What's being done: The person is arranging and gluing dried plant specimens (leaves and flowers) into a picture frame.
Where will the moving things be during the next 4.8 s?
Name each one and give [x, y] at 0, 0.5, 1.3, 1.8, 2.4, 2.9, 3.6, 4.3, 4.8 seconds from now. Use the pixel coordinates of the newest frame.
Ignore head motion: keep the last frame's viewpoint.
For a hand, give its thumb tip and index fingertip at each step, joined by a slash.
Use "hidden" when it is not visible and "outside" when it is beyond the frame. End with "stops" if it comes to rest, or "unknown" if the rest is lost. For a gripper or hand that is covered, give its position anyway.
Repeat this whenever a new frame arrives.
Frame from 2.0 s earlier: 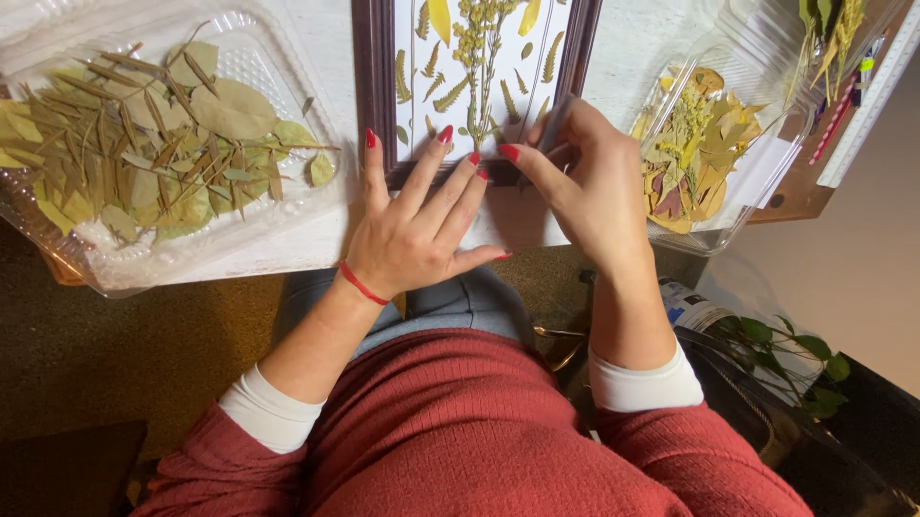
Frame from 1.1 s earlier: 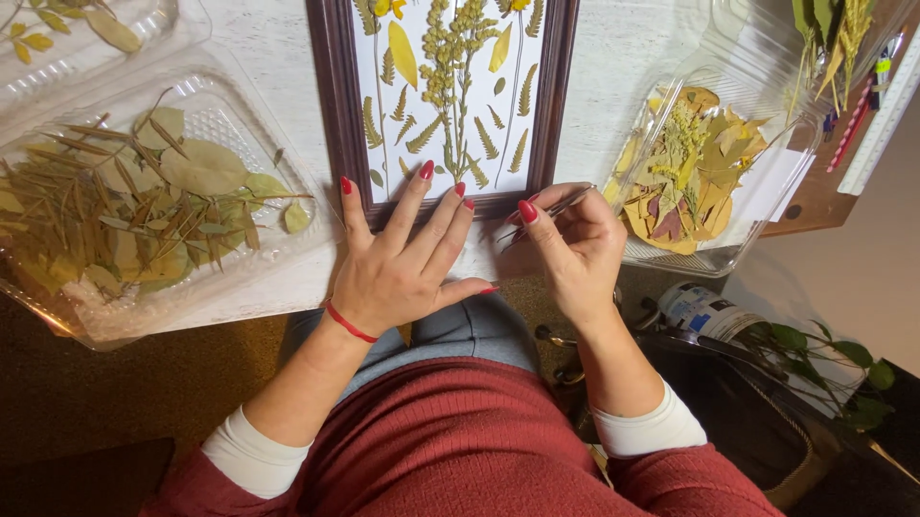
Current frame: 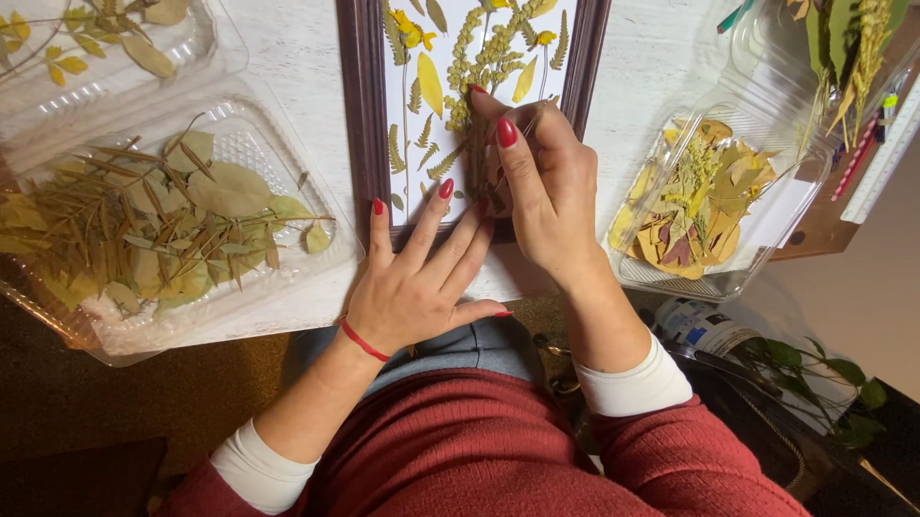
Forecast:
metal tweezers: [529, 124] [529, 119] [512, 120] [545, 123] [550, 182] [589, 177] [519, 177] hidden hidden
left hand: [504, 305]/[485, 222] [506, 305]/[483, 221] [505, 309]/[481, 226] [504, 304]/[484, 221] [510, 311]/[484, 229] [506, 292]/[461, 188] [511, 289]/[456, 192] [507, 281]/[452, 193] [509, 281]/[451, 190]
right hand: [510, 125]/[499, 142] [503, 122]/[486, 118] [484, 133]/[469, 90] [525, 136]/[529, 172] [527, 194]/[531, 210] [583, 167]/[566, 185] [499, 192]/[481, 186] [462, 232]/[462, 173] [461, 238]/[470, 193]

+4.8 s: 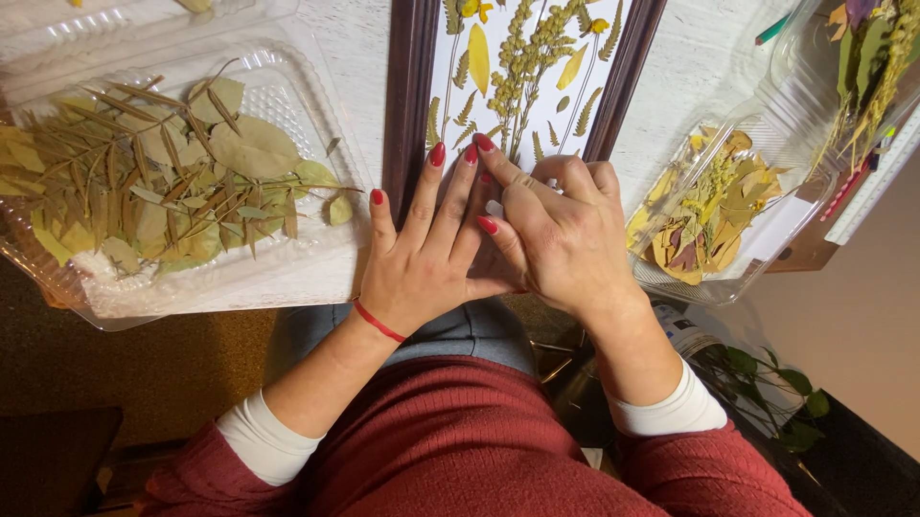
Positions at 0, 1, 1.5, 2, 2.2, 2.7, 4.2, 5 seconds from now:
white glue bottle with orange cap: hidden hidden hidden outside outside outside hidden [864, 186]
left hand: [524, 270]/[476, 170] [519, 291]/[504, 179] [486, 277]/[521, 230] [479, 253]/[509, 252] [487, 241]/[505, 240] [490, 239]/[505, 220] [490, 230]/[504, 200] [485, 228]/[497, 196]
right hand: [484, 221]/[499, 174] [728, 36]/[741, 43] [748, 63]/[815, 26] outside outside outside unknown

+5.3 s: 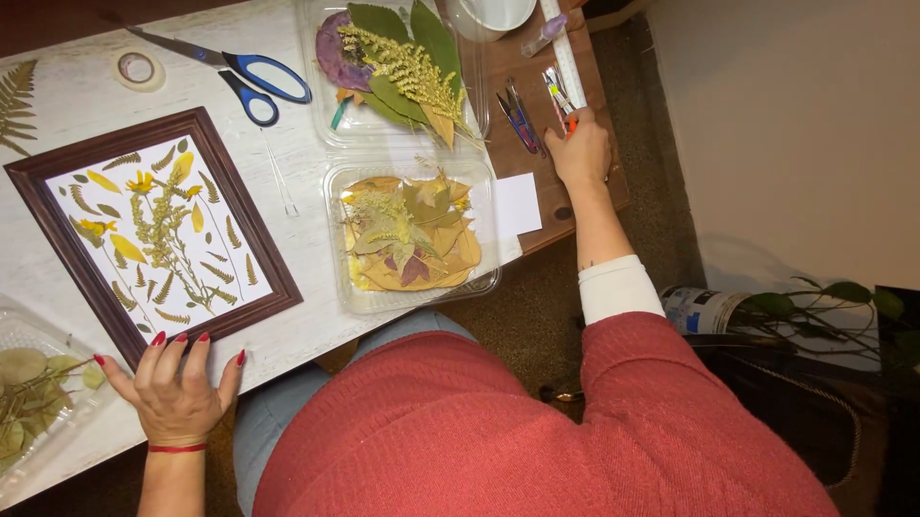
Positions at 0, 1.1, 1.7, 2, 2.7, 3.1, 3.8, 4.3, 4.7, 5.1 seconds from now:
white glue bottle with orange cap: [572, 126] [376, 256] [308, 319] [307, 319] [361, 322] [569, 80] hidden hidden hidden hidden
white plastic cup: [492, 11] [492, 11] [492, 11] [492, 11] [492, 11] [492, 11] outside outside [514, 15] [322, 253]
pink patterned paintbrush: [559, 115] [332, 267] [268, 345] [265, 346] [325, 329] [304, 314] [249, 277] [252, 275] [229, 270] [262, 246]
left hand: [236, 360]/[204, 342] [217, 283]/[219, 258] [117, 334]/[156, 318] [99, 360]/[151, 329] [293, 339]/[308, 310] [299, 331]/[313, 317] [258, 311]/[264, 293] [259, 309]/[265, 286] [246, 303]/[247, 275] [295, 293]/[263, 229]
right hand: [549, 131]/[569, 125] [326, 299]/[330, 296] [229, 395]/[252, 402] [222, 399]/[241, 404] [302, 360]/[305, 347] [532, 74]/[531, 71] [546, 5]/[540, 3] [556, 6]/[559, 5] [568, 47]/[562, 56] [397, 285]/[384, 286]

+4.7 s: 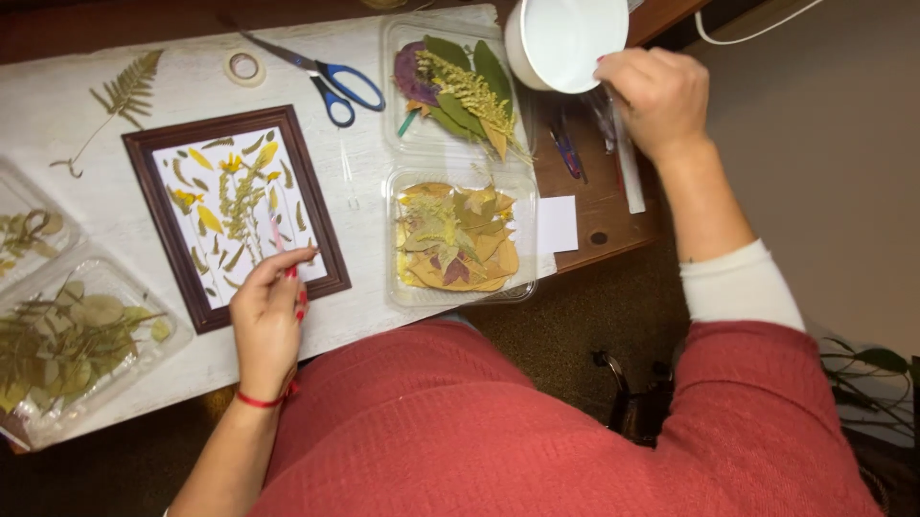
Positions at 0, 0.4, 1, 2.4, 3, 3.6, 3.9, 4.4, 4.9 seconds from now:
white glue bottle with orange cap: hidden hidden [352, 387] [152, 363] [152, 424] [165, 465] [157, 457] [119, 467] [131, 471]
white plastic cup: [566, 40] [387, 216] [272, 323] outside stops
pink patterned paintbrush: [282, 247] [312, 233] [174, 280] [142, 325] [116, 385] [144, 414] [122, 417] [63, 432] [102, 418]
left hand: [298, 274]/[302, 248] [350, 260]/[326, 205] [215, 332]/[211, 284] [168, 381]/[186, 368] [172, 443]/[168, 414] [181, 487]/[177, 466] [163, 481]/[156, 455] [117, 486]/[128, 458] [146, 486]/[152, 460]
right hand: [610, 73]/[604, 80] [441, 265]/[429, 263] [347, 395]/[327, 374] [168, 348]/[158, 339] [178, 417]/[197, 395] [179, 465]/[190, 436] [163, 452]/[181, 420] [131, 440]/[168, 427] [139, 454]/[159, 432]

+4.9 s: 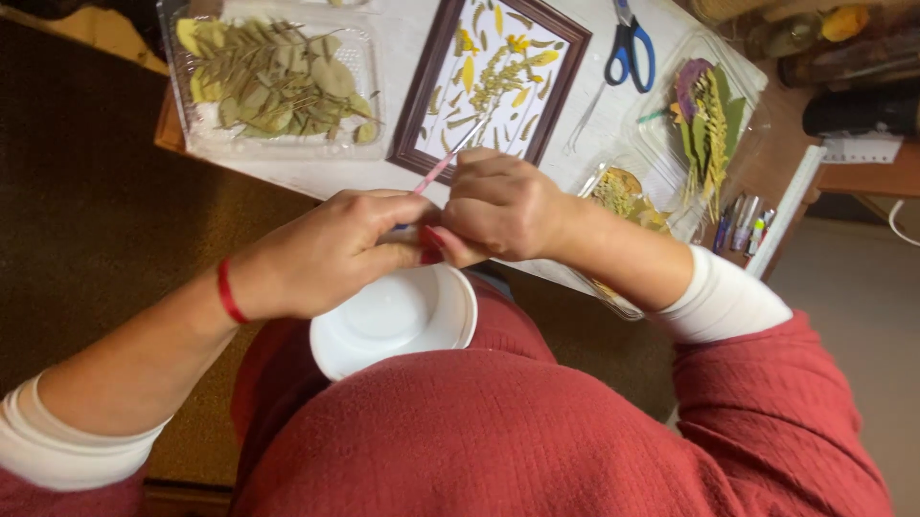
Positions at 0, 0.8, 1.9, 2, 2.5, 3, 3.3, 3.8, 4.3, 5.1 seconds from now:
white glue bottle with orange cap: [414, 234] [403, 212] [424, 154] [453, 138] [602, 216] [634, 252] [650, 280] [707, 303] [697, 291] [555, 265]
white plastic cup: [394, 316] [394, 316] [432, 278] [473, 272] [739, 314] [739, 306] [722, 301] stops
pink patterned paintbrush: [436, 172] [408, 151] [403, 88] [439, 103] [587, 164] [629, 190] [649, 212] [616, 172] [594, 152] [594, 152]
left hand: [421, 258]/[430, 240] [421, 226]/[418, 209] [438, 187]/[445, 153] [464, 171]/[471, 138] [609, 227]/[612, 218] [648, 274]/[645, 258] [657, 303]/[667, 271] [622, 195]/[639, 162] [611, 212]/[624, 179] [559, 292]/[546, 256]
right hand: [436, 227]/[462, 223] [436, 190]/[442, 220] [472, 267]/[471, 220] [536, 261]/[527, 221] [744, 346]/[730, 337] [740, 334]/[728, 331] [752, 325]/[756, 318] [720, 311]/[733, 304] [700, 297]/[715, 290] [577, 259]/[572, 279]

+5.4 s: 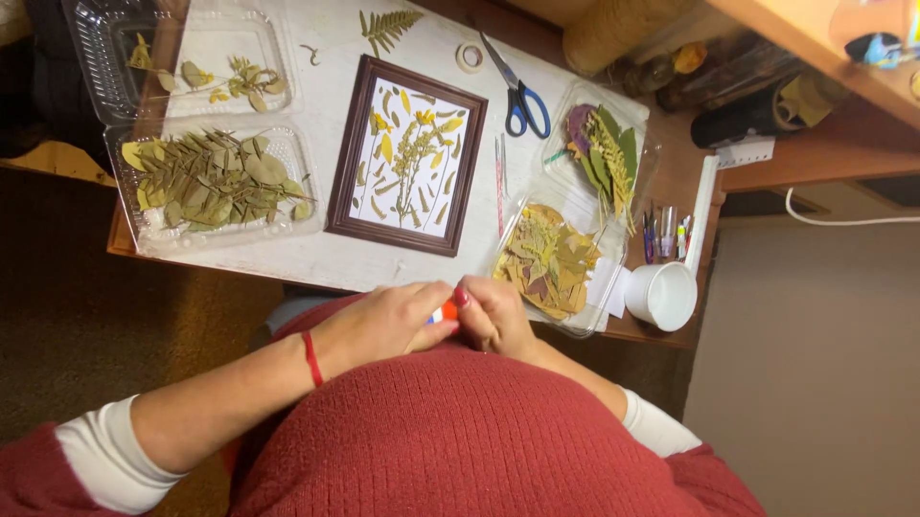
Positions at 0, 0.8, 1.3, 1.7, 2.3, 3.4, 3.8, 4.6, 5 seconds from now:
white glue bottle with orange cap: [440, 312] [410, 316] [432, 334] [451, 336] [429, 347] [461, 303] [456, 265] [555, 506] [424, 254]
left hand: [452, 329]/[441, 302] [425, 340]/[419, 321] [434, 350]/[428, 331] [459, 355]/[441, 319] [431, 353]/[455, 363] [477, 323]/[491, 319] [482, 278]/[473, 244] [546, 486]/[581, 503] [273, 296]/[226, 271]
right hand: [461, 294]/[473, 312] [443, 321]/[444, 302] [450, 345]/[459, 327] [466, 319]/[474, 331] [448, 340]/[462, 347] [479, 294]/[477, 295] [497, 262]/[487, 235] outside/[675, 514] [512, 265]/[510, 258]

